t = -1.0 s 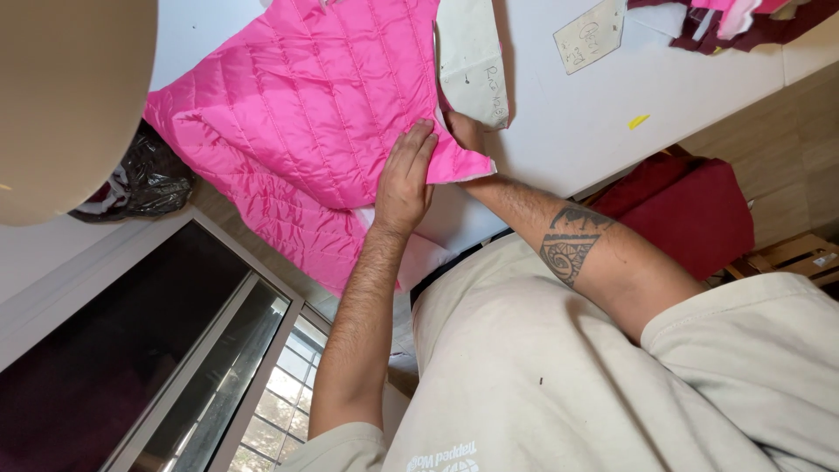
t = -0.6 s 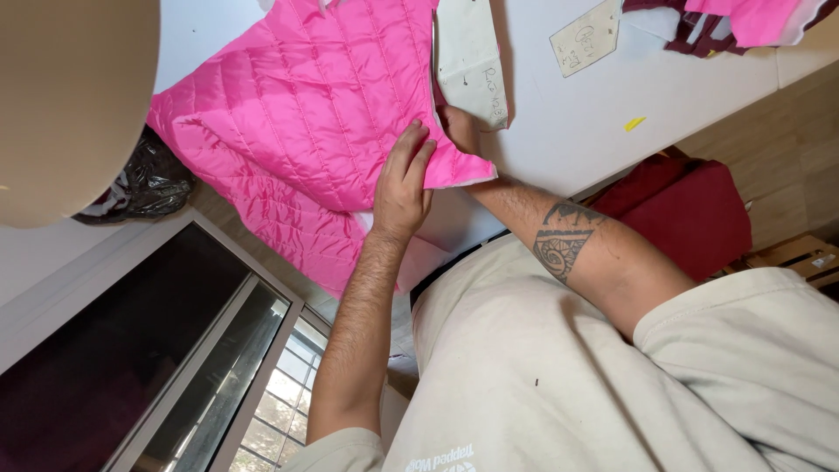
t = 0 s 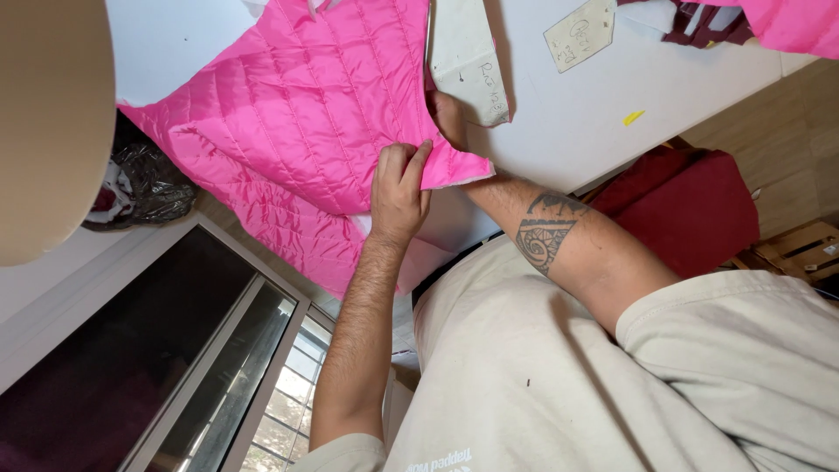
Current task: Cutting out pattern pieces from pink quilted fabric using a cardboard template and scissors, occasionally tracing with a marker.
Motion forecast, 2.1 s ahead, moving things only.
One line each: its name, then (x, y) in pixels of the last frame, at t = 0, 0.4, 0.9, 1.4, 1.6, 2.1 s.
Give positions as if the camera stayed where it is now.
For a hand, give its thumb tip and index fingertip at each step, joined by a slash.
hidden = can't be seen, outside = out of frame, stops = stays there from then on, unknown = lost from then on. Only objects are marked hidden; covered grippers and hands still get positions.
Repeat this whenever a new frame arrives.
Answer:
pink quilted fabric: (312, 115) (314, 116) (307, 120) (292, 126) (294, 126) (299, 127)
red-handled scissors: hidden (427, 75) (429, 71) (427, 97) (424, 97) (426, 80)
left hand: (432, 169)/(428, 146) (427, 174)/(427, 151) (399, 46)/(385, 11) (425, 20)/outside (421, 20)/outside (426, 28)/outside
right hand: (489, 188)/(499, 191) (416, 120)/(429, 124) (419, 102)/(427, 116) (424, 127)/(430, 136) (421, 125)/(425, 135) (420, 113)/(427, 126)

